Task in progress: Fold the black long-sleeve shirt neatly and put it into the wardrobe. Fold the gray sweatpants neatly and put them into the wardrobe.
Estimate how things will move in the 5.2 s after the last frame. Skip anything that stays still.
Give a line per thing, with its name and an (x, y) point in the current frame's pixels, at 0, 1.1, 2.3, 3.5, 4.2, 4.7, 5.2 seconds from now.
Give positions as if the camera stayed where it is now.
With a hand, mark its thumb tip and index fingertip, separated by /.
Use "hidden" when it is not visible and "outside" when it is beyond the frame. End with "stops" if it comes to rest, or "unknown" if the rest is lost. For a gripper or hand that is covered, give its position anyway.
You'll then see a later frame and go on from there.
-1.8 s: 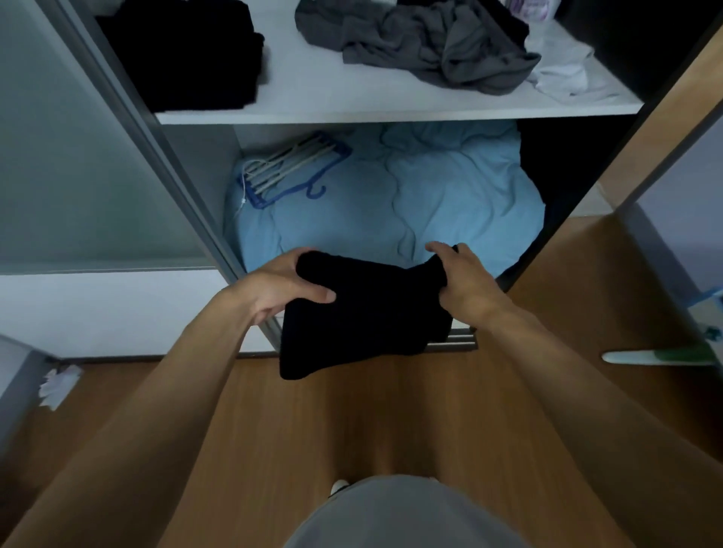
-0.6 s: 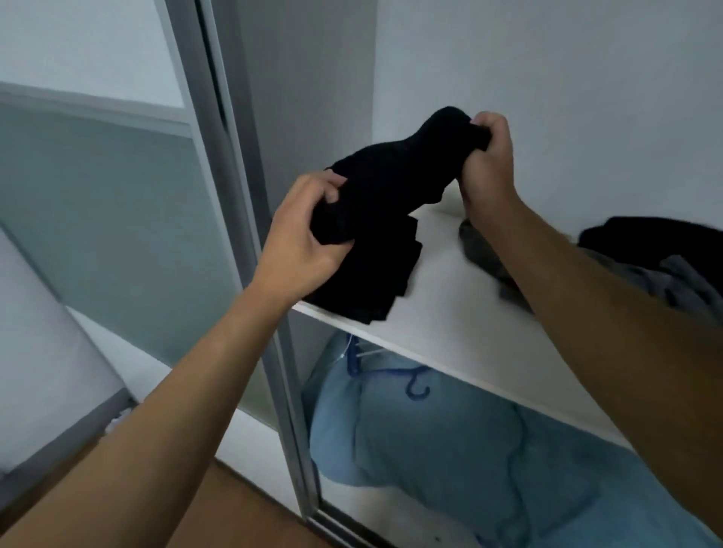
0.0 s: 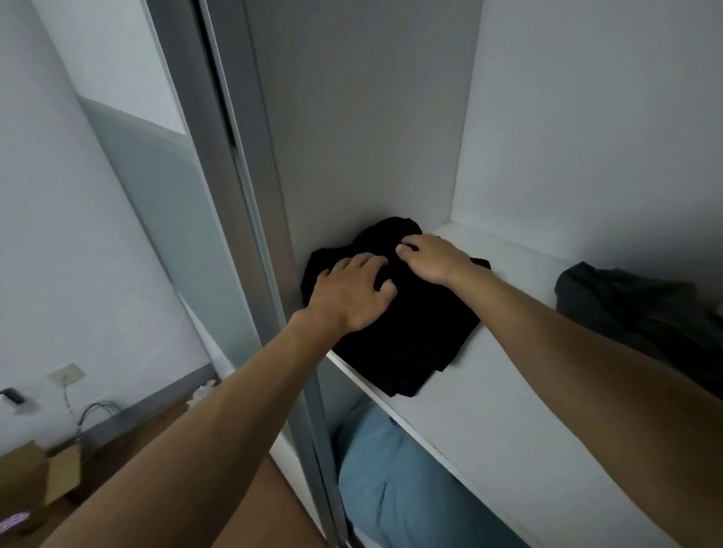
gray sweatpants: (644, 316) outside outside outside hidden hidden hidden
left hand: (390, 281)/(383, 261) (587, 403)/(596, 402) (507, 440)/(597, 422) outside unknown
right hand: (396, 245)/(400, 240) outside outside/(697, 541) outside unknown

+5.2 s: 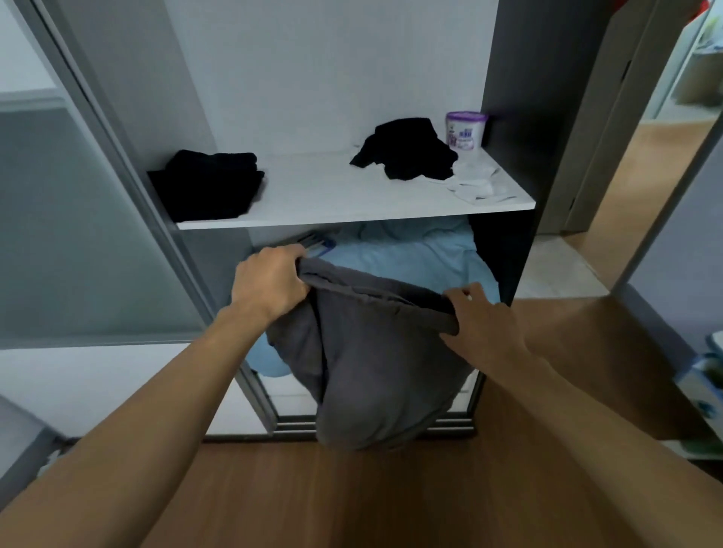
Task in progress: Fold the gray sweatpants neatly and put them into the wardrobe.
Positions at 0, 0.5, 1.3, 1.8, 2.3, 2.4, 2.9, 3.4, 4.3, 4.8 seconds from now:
gray sweatpants: (373, 356) (368, 352) (412, 376) (385, 371) (353, 354) (357, 362) (383, 378) (396, 372) (309, 349) (330, 354)
left hand: (303, 277)/(305, 271) (311, 326)/(295, 307) (381, 320)/(383, 325) (354, 279)/(373, 269) (330, 269)/(348, 261) (325, 271)/(340, 264) (315, 280)/(309, 289) (360, 292)/(360, 285) (259, 271)/(289, 283) (311, 337)/(317, 323)
right hand: (437, 326)/(446, 292) (449, 285)/(454, 292) (439, 258)/(437, 248) (424, 297)/(432, 280) (371, 334)/(393, 292) (390, 318)/(395, 288) (415, 284)/(407, 249) (403, 291)/(409, 244) (335, 271)/(321, 276) (364, 270)/(346, 291)

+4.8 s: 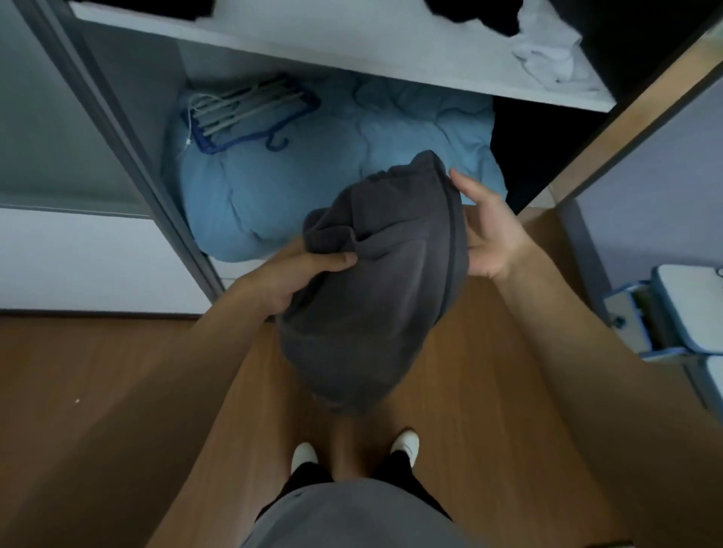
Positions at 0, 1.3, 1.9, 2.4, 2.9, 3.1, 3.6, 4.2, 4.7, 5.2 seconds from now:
gray sweatpants: (378, 282) (364, 333) (320, 318) (348, 330) (342, 333) (341, 317) (330, 328) (323, 312) (313, 327) (320, 326)
left hand: (356, 258)/(356, 235) (330, 283)/(333, 278) (293, 256)/(294, 260) (237, 275)/(298, 292) (308, 270)/(332, 281) (305, 276)/(327, 284) (295, 259)/(304, 261) (294, 258)/(292, 252) (287, 250)/(262, 219) (292, 250)/(292, 243)
right hand: (445, 172)/(405, 195) (423, 260)/(401, 271) (369, 318)/(365, 295) (405, 280)/(382, 279) (400, 300)/(382, 301) (393, 289)/(384, 283) (393, 279)/(382, 282) (375, 273)/(374, 267) (358, 274)/(347, 251) (376, 282)/(376, 261)

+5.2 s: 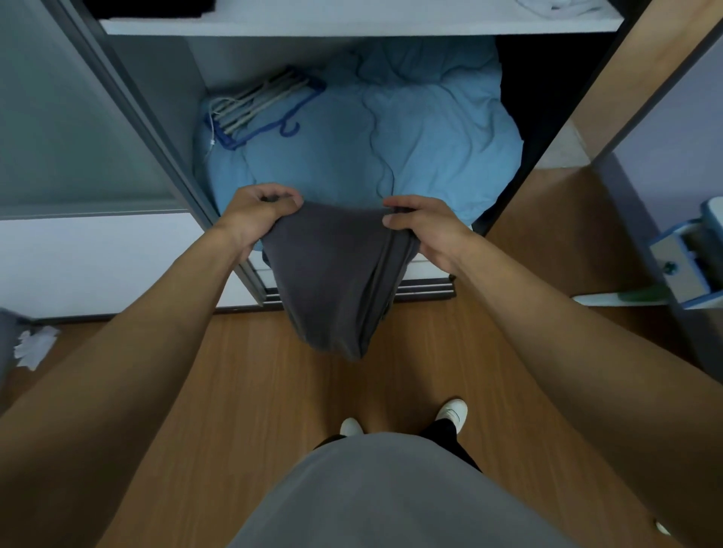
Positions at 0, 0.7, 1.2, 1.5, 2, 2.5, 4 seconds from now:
gray sweatpants: (337, 271) (345, 234) (369, 236) (394, 224) (369, 233) (368, 262) (372, 94)
left hand: (303, 202)/(303, 197) (286, 183)/(279, 180) (333, 194)/(331, 179) (339, 161)/(340, 147) (316, 116)/(328, 129) (323, 236)/(339, 250) (327, 54)/outside
right hand: (383, 223)/(383, 206) (408, 178)/(409, 170) (424, 155)/(402, 134) (457, 133)/(443, 127) (425, 141)/(403, 158) (400, 205)/(382, 211) (419, 99)/(416, 67)

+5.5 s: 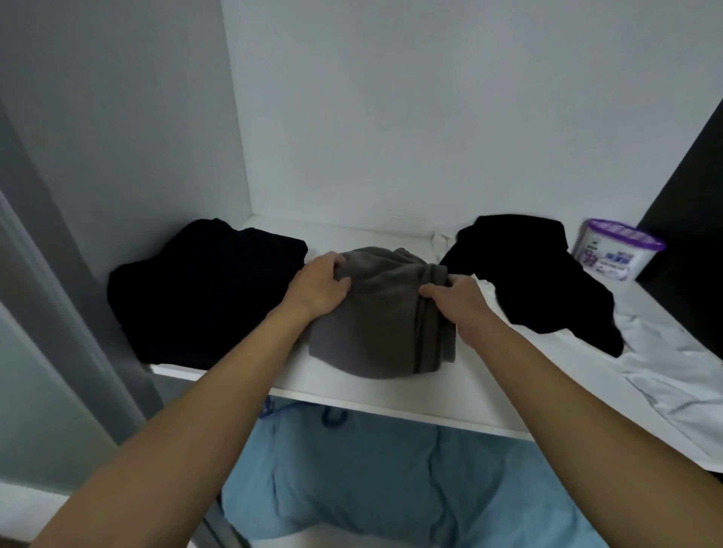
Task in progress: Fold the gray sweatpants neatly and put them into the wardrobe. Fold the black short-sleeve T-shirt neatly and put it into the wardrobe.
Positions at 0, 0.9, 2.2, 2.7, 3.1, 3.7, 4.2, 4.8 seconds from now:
gray sweatpants: (382, 314) (371, 340) (344, 324) stops
black short-sleeve T-shirt: (533, 273) (533, 273) (537, 271) (551, 268) (598, 301) (586, 333) (593, 399) outside
left hand: (348, 278)/(346, 267) (355, 294)/(346, 270) (531, 299)/(512, 312) (529, 282)/(549, 284) (674, 273)/(690, 268) (594, 316)/(583, 313) (608, 498)/(593, 451) outside
right hand: (418, 288)/(422, 283) (403, 292)/(405, 276) (606, 341)/(602, 327) (606, 341)/(606, 319) (626, 299)/(620, 286) (618, 420)/(588, 418) (630, 350)/(605, 338) outside

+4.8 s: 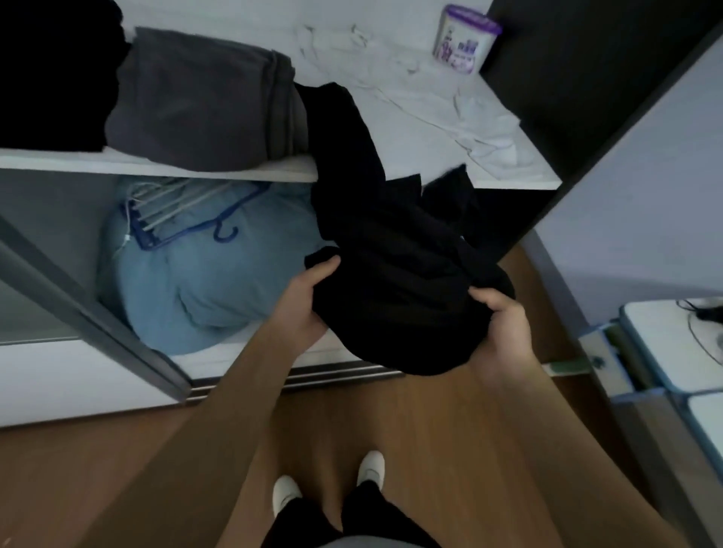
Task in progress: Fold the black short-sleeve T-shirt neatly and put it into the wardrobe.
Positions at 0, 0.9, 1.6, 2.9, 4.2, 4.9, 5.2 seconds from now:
black short-sleeve T-shirt: (401, 277) outside outside outside outside outside outside
left hand: (347, 257)/(360, 252) (402, 440)/(410, 449) (388, 519)/(418, 474) (295, 490)/(248, 541) (395, 487)/(405, 501) outside/(428, 527) outside
right hand: (459, 292)/(454, 278) (452, 481)/(454, 491) (434, 486)/(423, 474) (476, 477)/(472, 492) (421, 545)/(394, 534) outside/(415, 509) outside/(426, 532)

